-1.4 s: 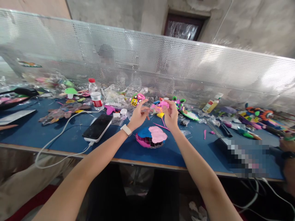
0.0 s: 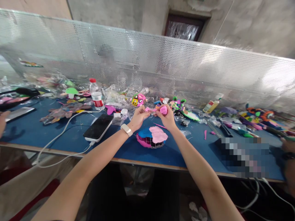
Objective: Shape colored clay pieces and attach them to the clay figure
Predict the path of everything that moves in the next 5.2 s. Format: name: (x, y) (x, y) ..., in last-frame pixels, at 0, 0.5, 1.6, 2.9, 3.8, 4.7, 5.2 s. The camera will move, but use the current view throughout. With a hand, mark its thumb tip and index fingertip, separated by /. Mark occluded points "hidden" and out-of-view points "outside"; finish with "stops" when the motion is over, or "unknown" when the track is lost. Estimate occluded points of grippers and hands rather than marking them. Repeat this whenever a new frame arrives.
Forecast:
bright pink clay lump: (164, 110) (159, 113) (163, 112) (164, 112) (160, 117) stops
small clear plastic wrapper: (151, 110) (150, 111) (148, 110) (156, 112) (151, 115) stops
left hand: (152, 112)/(144, 113) (153, 112)/(146, 114) (150, 109)/(143, 113) (154, 115)/(154, 115) (152, 111)/(149, 117) stops
right hand: (156, 111)/(159, 109) (154, 114)/(154, 107) (158, 110)/(159, 108) (161, 109)/(161, 110) (152, 116)/(153, 116) stops

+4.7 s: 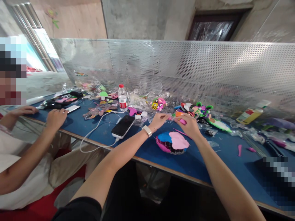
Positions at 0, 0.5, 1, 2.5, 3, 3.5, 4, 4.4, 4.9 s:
bright pink clay lump: (183, 122) (181, 123) (183, 122) (182, 122) (185, 120) (186, 119) (187, 118) (187, 117) (186, 115)
left hand: (171, 114)/(170, 120) (170, 116)/(168, 121) (170, 114)/(167, 122) (172, 116)/(170, 120) (171, 113)/(169, 118) (170, 112)/(172, 116) (173, 115)/(173, 115) (173, 114)/(172, 117) (171, 113)/(170, 116)
right hand: (175, 119)/(175, 120) (174, 120)/(172, 120) (175, 119)/(174, 120) (176, 119)/(174, 119) (178, 118)/(176, 118) (179, 116)/(178, 117) (179, 115)/(179, 116) (178, 115)/(179, 118) (185, 112)/(181, 111)

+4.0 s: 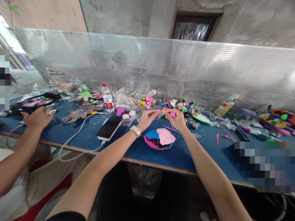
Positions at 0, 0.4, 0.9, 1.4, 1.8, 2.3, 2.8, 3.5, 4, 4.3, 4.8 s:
bright pink clay lump: (173, 115) (172, 114) (172, 112) (163, 114) (165, 113) (170, 113) (168, 117) (170, 116) (167, 118) stops
left hand: (159, 113)/(160, 113) (159, 112)/(158, 115) (158, 111)/(157, 114) (162, 113)/(162, 116) (164, 118)/(163, 116) (159, 113)/(156, 112) (159, 114)/(157, 112) (159, 113)/(158, 115) (158, 115)/(158, 116) stops
right hand: (165, 112)/(166, 114) (164, 112)/(166, 115) (171, 110)/(166, 108) (161, 113)/(161, 111) (164, 111)/(163, 111) (167, 110)/(165, 110) (160, 115)/(161, 117) (163, 113)/(162, 114) (162, 118)/(158, 116) stops

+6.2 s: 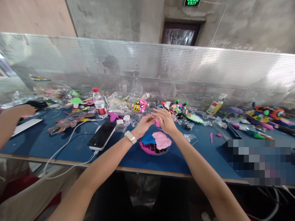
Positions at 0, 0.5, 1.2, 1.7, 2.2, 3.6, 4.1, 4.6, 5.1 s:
bright pink clay lump: (158, 123) (173, 113) (167, 118) (163, 123) (165, 121) (164, 122) (163, 124) (165, 120) (167, 118)
left hand: (158, 120)/(158, 120) (150, 113)/(148, 116) (154, 116)/(154, 118) (155, 118)/(151, 118) (156, 119)/(154, 117) (153, 117)/(152, 118) (151, 118)/(151, 120) (153, 116)/(152, 119) (154, 116)/(153, 119)
right hand: (156, 116)/(150, 113) (179, 106)/(168, 108) (160, 116)/(160, 116) (158, 120)/(155, 121) (160, 119)/(155, 115) (161, 120)/(154, 119) (161, 121)/(154, 120) (161, 119)/(158, 118) (162, 117)/(162, 114)

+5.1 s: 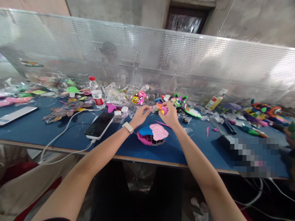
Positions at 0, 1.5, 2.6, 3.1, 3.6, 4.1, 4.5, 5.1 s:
bright pink clay lump: (165, 110) (169, 105) (166, 112) (163, 114) (167, 108) (157, 115) (156, 115) (155, 113)
small clear plastic wrapper: (155, 109) (158, 103) (154, 108) (151, 111) (161, 107) (152, 116) (160, 92) hidden
left hand: (151, 108)/(151, 111) (151, 113)/(154, 113) (150, 109)/(150, 103) (148, 105)/(148, 102) (146, 116)/(146, 115) (144, 117)/(145, 117) (143, 118)/(144, 119) (150, 112)/(149, 113)
right hand: (160, 110)/(160, 107) (165, 102)/(165, 102) (165, 107)/(163, 108) (155, 114)/(160, 119) (160, 107)/(164, 103) (151, 118)/(152, 117) (159, 91)/(162, 98) (163, 99)/(163, 112)

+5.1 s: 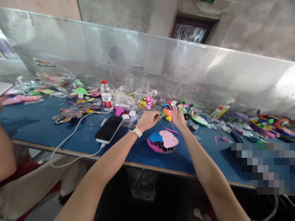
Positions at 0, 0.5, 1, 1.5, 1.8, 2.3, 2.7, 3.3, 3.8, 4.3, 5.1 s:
bright pink clay lump: (165, 119) (164, 117) (162, 115) (161, 116) (161, 116) (160, 116) (160, 114) (160, 114) (159, 117) stops
right hand: (174, 105)/(173, 118) (163, 117)/(161, 111) (163, 113)/(162, 113) (165, 114)/(160, 114) (162, 116)/(160, 114) (161, 116)/(159, 112) (161, 116)/(160, 110) (161, 117)/(161, 113) (159, 120)/(159, 115) (162, 116)/(160, 117) (164, 115)/(161, 114)

